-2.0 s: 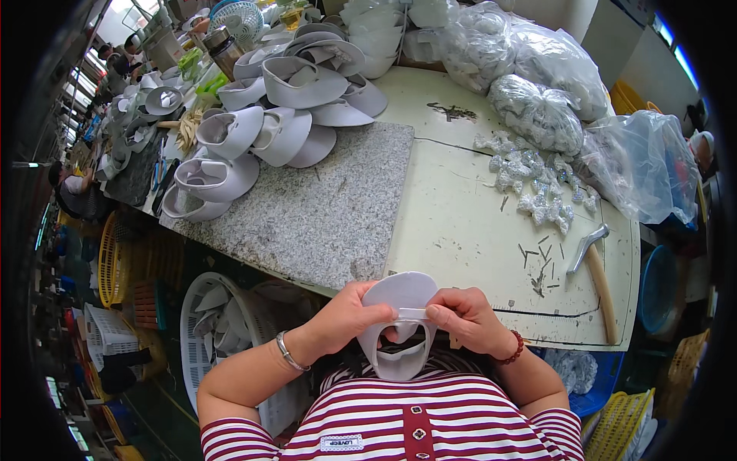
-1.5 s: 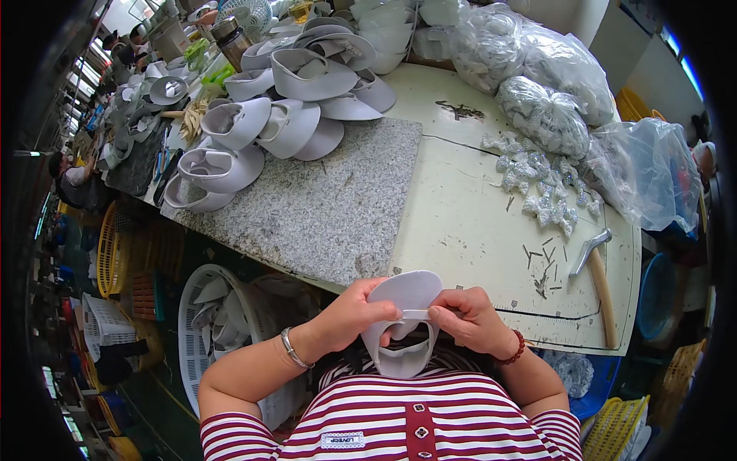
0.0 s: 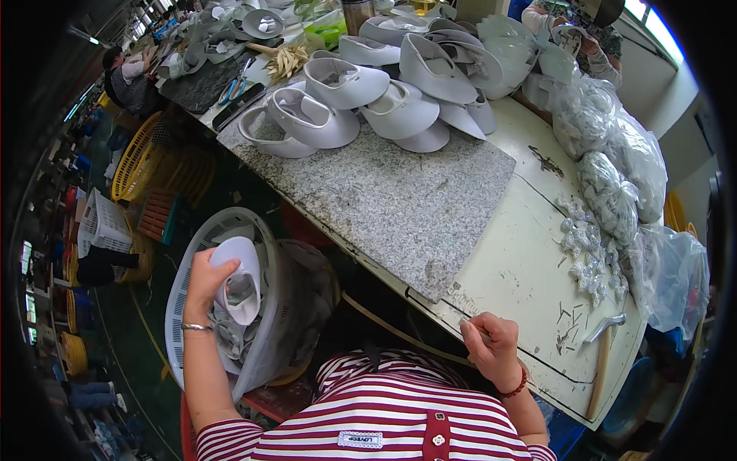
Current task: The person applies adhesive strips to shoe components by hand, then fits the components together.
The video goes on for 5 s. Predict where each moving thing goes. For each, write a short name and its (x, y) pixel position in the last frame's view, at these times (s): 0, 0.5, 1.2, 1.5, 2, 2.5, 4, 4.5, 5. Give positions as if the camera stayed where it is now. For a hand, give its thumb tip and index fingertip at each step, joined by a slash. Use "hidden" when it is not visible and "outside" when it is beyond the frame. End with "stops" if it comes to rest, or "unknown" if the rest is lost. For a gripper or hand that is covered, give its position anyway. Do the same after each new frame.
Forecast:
white shoe upper: (306, 116) (304, 112) (473, 257) (491, 264) (491, 261) (491, 261) (475, 299) (467, 333) (467, 336)
adhesive strip with tan backing: (464, 324) (466, 324) (502, 306) (507, 316) (507, 316) (512, 315) (496, 287) (471, 329) (474, 333)
small wooden stick: hidden hidden (490, 355) (499, 344) (500, 346) hidden hidden hidden hidden
left hand: (238, 261)/(237, 258) (305, 144)/(308, 115) (482, 308)/(489, 289) (507, 322)/(514, 308) (504, 316)/(509, 308) (499, 309)/(502, 304) (472, 292)/(479, 243) (463, 331)/(473, 304) (471, 333)/(475, 310)
right hand: (462, 327)/(469, 336) (465, 326)/(470, 333) (509, 309)/(496, 315) (517, 315)/(498, 318) (512, 324)/(500, 330) (511, 318)/(531, 285) (500, 297)/(488, 300) (485, 334)/(481, 339) (480, 336)/(483, 341)

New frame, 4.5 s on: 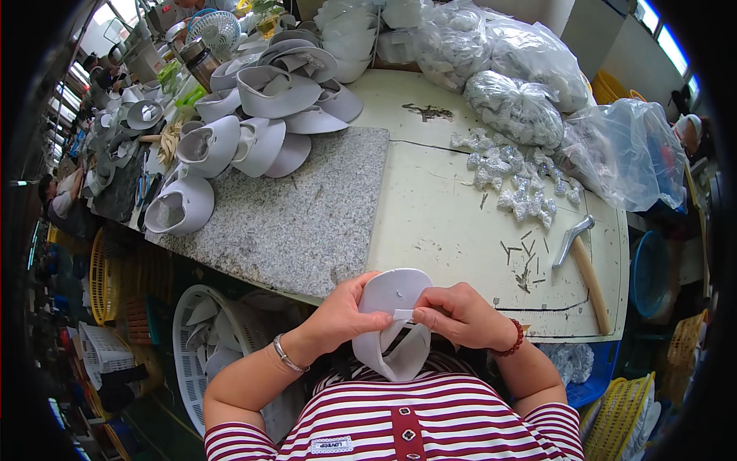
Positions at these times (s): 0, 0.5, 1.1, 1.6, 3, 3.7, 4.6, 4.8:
white shoe upper: (393, 323) (392, 326) (395, 327) (298, 318) hidden hidden hidden hidden
white shoe upper: (181, 204) (181, 204) (181, 204) (181, 204) (164, 235) (361, 267) (339, 268) (381, 251)
adhesive strip with tan backing: (404, 315) (407, 318) (414, 314) (416, 326) (434, 294) hidden (420, 271) (420, 256)
left hand: (393, 320)/(399, 288) (401, 320)/(402, 294) (412, 316)/(402, 304) (296, 303)/(285, 294) (225, 237)/(219, 239) (439, 286)/(426, 283) (368, 236)/(349, 212) (384, 241)/(365, 215)
right hand: (417, 314)/(421, 319) (413, 318)/(423, 321) (411, 320)/(429, 319) (419, 327)/(427, 331) (441, 287)/(440, 297) (472, 256)/(467, 255) (442, 266)/(435, 281) (430, 261)/(424, 277)

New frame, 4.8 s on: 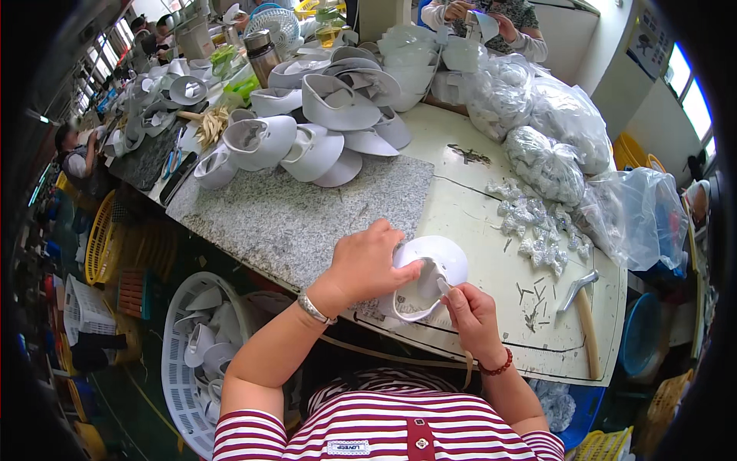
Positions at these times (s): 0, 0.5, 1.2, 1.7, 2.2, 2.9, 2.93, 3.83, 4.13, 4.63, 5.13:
white shoe upper: (430, 274) (422, 298) (415, 326) (415, 327) (417, 330) (376, 340) (356, 334) hidden hidden hidden hidden
white shoe upper: (259, 141) (259, 141) (259, 141) (259, 141) (259, 141) (259, 141) (259, 141) (259, 141) (264, 144) (389, 256) (403, 271)
adhesive strip with tan backing: (443, 286) (444, 297) (428, 325) (430, 325) hidden hidden hidden hidden hidden hidden hidden
left hand: (415, 267)/(400, 241) (439, 275)/(434, 267) (420, 312)/(425, 308) (428, 321)/(428, 304) (427, 325)/(425, 310) (388, 333)/(377, 320) (365, 328)/(353, 316) (210, 277)/(188, 259) (254, 171)/(256, 156) (392, 284)/(381, 268) (464, 308)/(453, 299)
right hand: (453, 291)/(444, 306) (458, 306)/(446, 316) (441, 326)/(437, 331) (442, 322)/(440, 332) (446, 329)/(448, 329) (461, 302)/(470, 313) (462, 299)/(471, 310) (447, 305)/(455, 313) (447, 307)/(455, 316) (453, 309)/(455, 318) (477, 293)/(469, 306)

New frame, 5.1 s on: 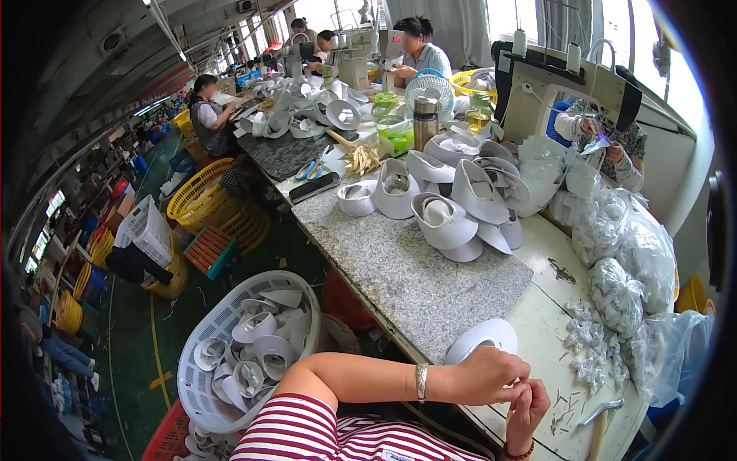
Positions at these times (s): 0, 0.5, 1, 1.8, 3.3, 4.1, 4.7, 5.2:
white shoe upper: (481, 347) (483, 346) (483, 346) (483, 346) (459, 405) (458, 408) (457, 411) (424, 390)
adhesive strip with tan backing: hidden hidden (510, 407) (509, 382) (485, 401) (474, 405) (474, 405) (505, 397)
left hand: (517, 389)/(512, 380) (518, 399)/(524, 392) (511, 391)/(517, 382) (503, 382)/(511, 375) (476, 407)/(491, 369) (473, 406)/(485, 386) (472, 406)/(477, 388) (423, 380)/(421, 361)
right hand: (529, 384)/(518, 393) (530, 391)/(519, 402) (514, 398)/(501, 408) (502, 391)/(503, 379) (490, 405)/(479, 414) (479, 412)/(478, 416) (476, 411)/(481, 419) (499, 398)/(503, 411)

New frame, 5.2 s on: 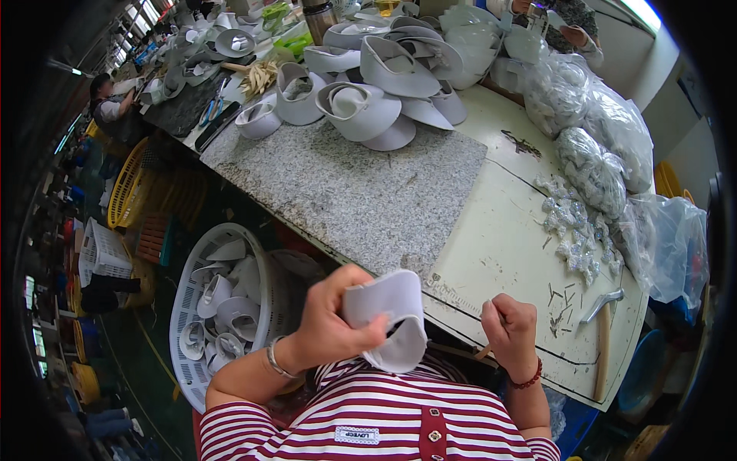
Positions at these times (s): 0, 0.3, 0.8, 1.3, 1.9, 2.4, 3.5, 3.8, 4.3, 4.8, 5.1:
white shoe upper: (387, 319) (218, 256) hidden hidden hidden hidden hidden hidden hidden hidden hidden
white shoe upper: (357, 109) (357, 109) (357, 109) (354, 116) (454, 237) (486, 295) (493, 297) (493, 297) (477, 306) (467, 339) (465, 339)
white shoe upper: hidden hidden hidden (364, 138) (433, 196) (447, 215) stops
adhesive strip with tan backing: (488, 304) (468, 305) (467, 304) (482, 316) (518, 289) (548, 293) (510, 314) (513, 324) (498, 306) (486, 328) (487, 331)
left hand: (379, 310)/(369, 288) (198, 257)/(200, 252) (220, 245)/(195, 229) (337, 136)/(341, 127) (453, 285)/(484, 266) (474, 337)/(486, 326) (495, 305)/(499, 300) (494, 310)/(500, 307) (482, 302)/(495, 263) (472, 328)/(474, 294) (464, 334)/(470, 310)
right hand: (481, 306)/(490, 322) (468, 306)/(473, 317) (468, 306)/(471, 314) (487, 312)/(483, 318) (521, 293)/(507, 295) (551, 297)/(534, 296) (506, 321)/(513, 315) (507, 324)/(504, 298) (501, 314)/(495, 320) (490, 335)/(487, 338) (495, 341)/(485, 348)

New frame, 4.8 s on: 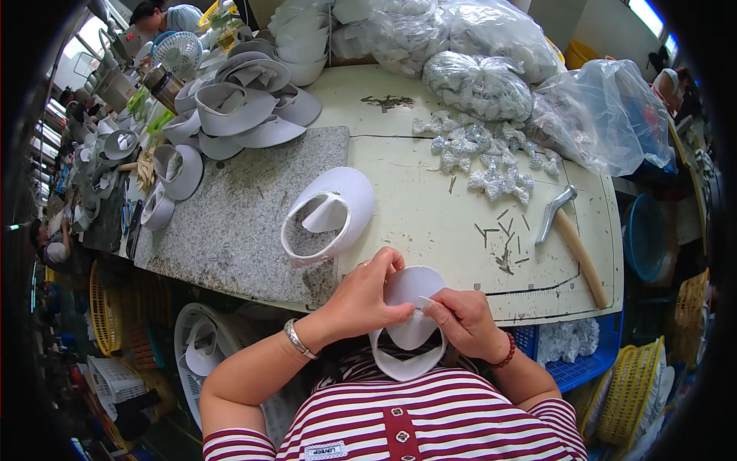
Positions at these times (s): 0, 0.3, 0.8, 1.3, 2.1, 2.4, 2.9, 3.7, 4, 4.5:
white shoe upper: (410, 320) (407, 322) (404, 324) (401, 326) (374, 325) (225, 349) (194, 396) hidden hidden hidden
white shoe upper: (328, 214) (328, 214) (328, 214) (328, 214) (328, 214) (328, 214) (328, 214) (397, 275) (401, 280) (401, 280)
adhesive strip with tan backing: (424, 302) (424, 306) (414, 313) (418, 314) hidden hidden hidden (426, 275) (419, 289) (423, 294)
left hand: (409, 308)/(397, 274) (403, 317)/(402, 291) (403, 316)/(408, 294) (417, 316)/(410, 294) (377, 322)/(361, 309) (205, 344)/(201, 335) (212, 387)/(198, 397) (409, 339)/(404, 305) (419, 318)/(408, 291) (409, 296)/(416, 282)
right hand: (430, 308)/(431, 310) (435, 314)/(433, 322) (426, 317)/(430, 328) (423, 319)/(438, 328) (449, 283)/(465, 297) (442, 274)/(455, 290) (432, 276)/(442, 286) (436, 272)/(426, 280) (425, 291)/(423, 291) (435, 294)/(431, 294)

